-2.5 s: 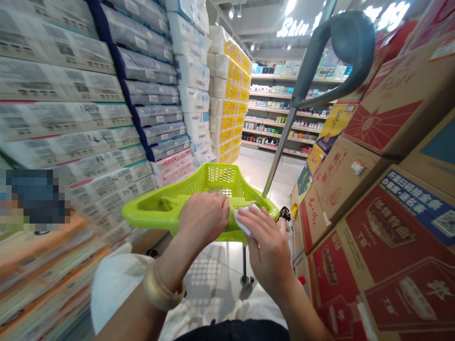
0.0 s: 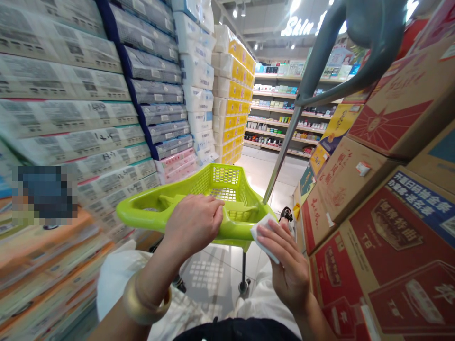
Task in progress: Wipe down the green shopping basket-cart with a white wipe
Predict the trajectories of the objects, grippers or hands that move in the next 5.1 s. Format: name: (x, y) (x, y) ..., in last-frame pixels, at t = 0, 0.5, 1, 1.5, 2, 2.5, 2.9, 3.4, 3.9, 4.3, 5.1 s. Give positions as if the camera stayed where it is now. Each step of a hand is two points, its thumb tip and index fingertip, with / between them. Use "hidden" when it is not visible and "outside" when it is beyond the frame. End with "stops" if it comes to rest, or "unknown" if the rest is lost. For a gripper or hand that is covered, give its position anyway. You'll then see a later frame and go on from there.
green shopping basket-cart: (217, 193) (219, 194) (218, 197) (219, 198) (223, 195) (220, 199) (218, 199) (218, 199) (218, 199) (218, 202) (231, 202)
white wipe: (264, 235) (277, 232) (276, 228) (267, 237) (268, 252) (259, 243) (257, 237) (253, 246) (256, 242) (254, 234) (241, 223)
left hand: (222, 207)/(222, 211) (216, 207)/(219, 208) (211, 210)/(215, 210) (207, 212)/(213, 212) (223, 208)/(229, 204) (248, 225)/(242, 238) (246, 227)/(240, 237) (246, 229)/(238, 240) (245, 235)/(237, 245) (239, 243)/(232, 257) (225, 232)/(222, 216)
right hand: (271, 246)/(260, 236) (277, 243)/(270, 230) (278, 238)/(268, 229) (273, 242)/(263, 235) (270, 258)/(266, 246) (260, 253)/(259, 241) (257, 249)/(256, 236) (254, 254)/(253, 238) (255, 248)/(250, 235) (254, 244)/(253, 226) (246, 228)/(235, 215)

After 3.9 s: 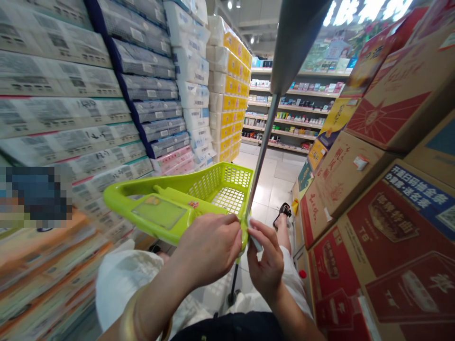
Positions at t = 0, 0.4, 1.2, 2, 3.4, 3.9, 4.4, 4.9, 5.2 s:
green shopping basket-cart: (215, 197) (216, 200) (228, 199) hidden (223, 204) stops
white wipe: (255, 239) (253, 231) (240, 220) (217, 223) (230, 217) (228, 219) (215, 228) (225, 221) (214, 225)
left hand: (243, 232)/(235, 242) (237, 241)/(231, 254) (223, 229)/(220, 214) unknown
right hand: (254, 244)/(248, 232) (253, 241)/(251, 223) (245, 225)/(233, 212) (219, 237)/(210, 225) (236, 226)/(222, 213) (235, 230)/(222, 216) (230, 234)/(215, 223) (236, 231)/(221, 220) (228, 233)/(214, 222)

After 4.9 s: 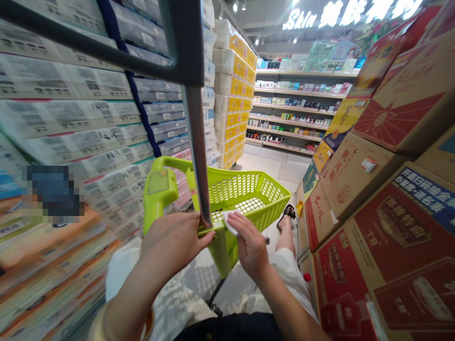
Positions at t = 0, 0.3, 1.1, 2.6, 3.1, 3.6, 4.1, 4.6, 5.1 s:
green shopping basket-cart: (229, 203) (228, 202) (226, 203) (223, 207) (222, 201) (222, 205) (218, 208) stops
white wipe: (230, 221) (220, 224) (219, 228) (243, 218) (239, 221) (233, 219) (234, 219) (244, 218) (233, 219)
left hand: (211, 229)/(201, 230) (211, 228)/(201, 230) (204, 228)/(191, 229) (197, 224)/(189, 222) (233, 235)/(243, 208) (228, 232)/(227, 228) (220, 231)/(221, 230) stops
right hand: (241, 231)/(227, 220) (233, 233)/(220, 221) (233, 236)/(219, 225) (249, 227)/(238, 215) (240, 226)/(230, 215) (242, 227)/(231, 217) (242, 227)/(231, 217) (246, 227)/(235, 216) (241, 229)/(230, 218)

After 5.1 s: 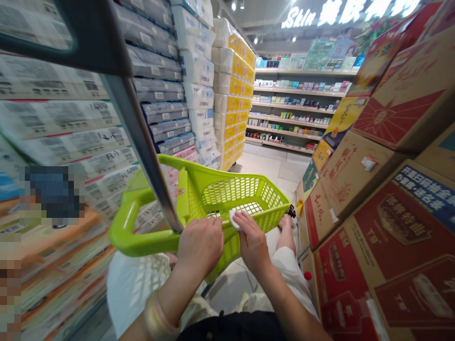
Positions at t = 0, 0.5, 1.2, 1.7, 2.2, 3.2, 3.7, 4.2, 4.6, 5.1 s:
white wipe: (235, 218) (227, 224) (236, 220) (226, 224) (236, 219) (237, 219) (227, 226) (232, 222) (231, 224) (237, 219)

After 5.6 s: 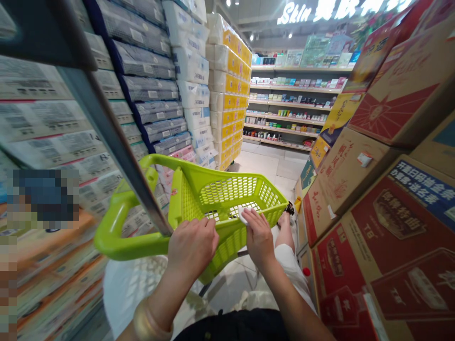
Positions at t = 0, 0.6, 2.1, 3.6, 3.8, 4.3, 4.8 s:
green shopping basket-cart: (213, 205) (212, 206) (202, 210) stops
white wipe: (244, 216) (231, 220) (246, 218) (235, 223) (252, 218) (256, 218) (248, 221)
left hand: (212, 228)/(211, 233) (210, 229)/(209, 233) (225, 227)/(228, 225) (226, 226)/(225, 228) stops
right hand: (246, 226)/(235, 215) (240, 230)/(230, 219) (252, 228)/(242, 218) (244, 231)/(234, 222) (254, 227)/(244, 217) (257, 227)/(247, 216) (252, 229)/(242, 219)

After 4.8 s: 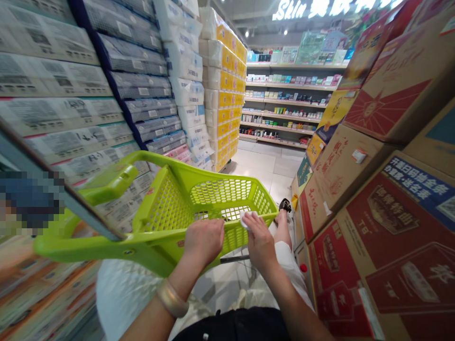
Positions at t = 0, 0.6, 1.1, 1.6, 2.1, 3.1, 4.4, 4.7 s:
white wipe: (245, 221) (234, 225) (248, 218) (258, 215) (261, 214) (244, 220) (241, 222) (237, 224)
right hand: (249, 229)/(239, 218) (244, 232)/(232, 222) (253, 228)/(243, 217) (260, 225)/(251, 213) (262, 224)/(253, 213) (254, 229)/(244, 218) (251, 230)/(240, 220) (248, 231)/(237, 221)

